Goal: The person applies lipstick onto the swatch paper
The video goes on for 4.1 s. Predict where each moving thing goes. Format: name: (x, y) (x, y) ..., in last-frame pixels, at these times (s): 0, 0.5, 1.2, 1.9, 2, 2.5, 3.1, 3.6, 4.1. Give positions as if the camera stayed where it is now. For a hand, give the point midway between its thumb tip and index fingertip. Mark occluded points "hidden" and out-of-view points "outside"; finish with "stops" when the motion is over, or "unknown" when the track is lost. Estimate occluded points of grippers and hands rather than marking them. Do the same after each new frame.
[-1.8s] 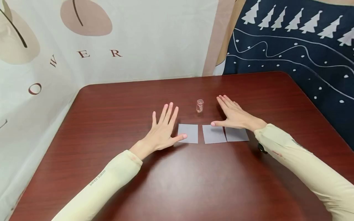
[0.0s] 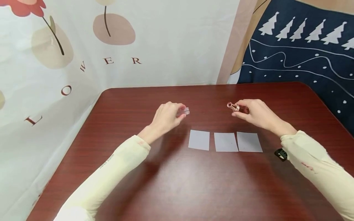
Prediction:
rose-gold lipstick tube: (235, 107) (231, 112) (233, 114) (224, 110) (222, 111) (221, 111) (221, 110) (219, 111) (210, 119)
clear plastic lipstick cap: (184, 111) (199, 113) (208, 118) hidden hidden hidden hidden hidden (205, 118)
left hand: (181, 112) (195, 116) (204, 120) (218, 109) (220, 108) (220, 107) (218, 106) (219, 108) (183, 134)
right hand: (229, 113) (224, 118) (228, 119) (221, 116) (221, 117) (220, 116) (219, 114) (221, 116) (207, 120)

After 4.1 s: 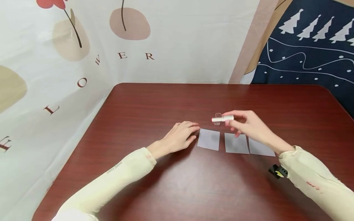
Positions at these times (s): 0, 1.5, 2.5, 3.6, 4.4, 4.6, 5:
rose-gold lipstick tube: (223, 118) (215, 127) (215, 130) (215, 132) (215, 134) stops
left hand: (194, 133) (198, 140) stops
right hand: (220, 120) (209, 128) (208, 131) (208, 134) (207, 136) stops

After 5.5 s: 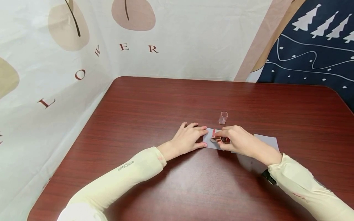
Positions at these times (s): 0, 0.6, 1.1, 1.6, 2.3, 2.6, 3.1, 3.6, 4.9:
rose-gold lipstick tube: (221, 139) (220, 141) (220, 143) (220, 145) (220, 146) (220, 146) (219, 146) (219, 145) (226, 138)
right hand: (213, 141) (213, 143) (213, 145) (213, 146) (213, 147) (213, 148) (212, 148) (212, 147) (219, 139)

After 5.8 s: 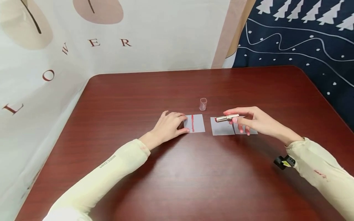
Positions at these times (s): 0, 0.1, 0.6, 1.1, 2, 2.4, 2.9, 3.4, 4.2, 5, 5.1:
rose-gold lipstick tube: (227, 118) (228, 119) (233, 120) (234, 120) (233, 115) (229, 113) (227, 114) (226, 115) (226, 116) stops
left hand: (183, 125) (184, 123) (199, 122) (209, 122) (212, 126) stops
right hand: (225, 118) (227, 118) (231, 119) (233, 119) (230, 116) (225, 114) (223, 115) (222, 115) (222, 117) stops

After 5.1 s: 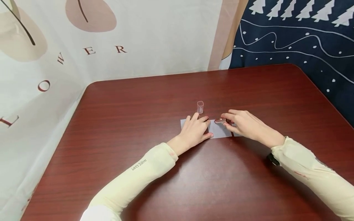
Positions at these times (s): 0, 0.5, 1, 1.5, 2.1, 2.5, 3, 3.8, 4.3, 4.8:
rose-gold lipstick tube: (222, 121) (223, 123) (223, 124) (223, 124) (223, 125) (223, 125) (222, 126) stops
right hand: (218, 122) (218, 124) (218, 125) (218, 125) (219, 125) (219, 125) (218, 127) (219, 128) stops

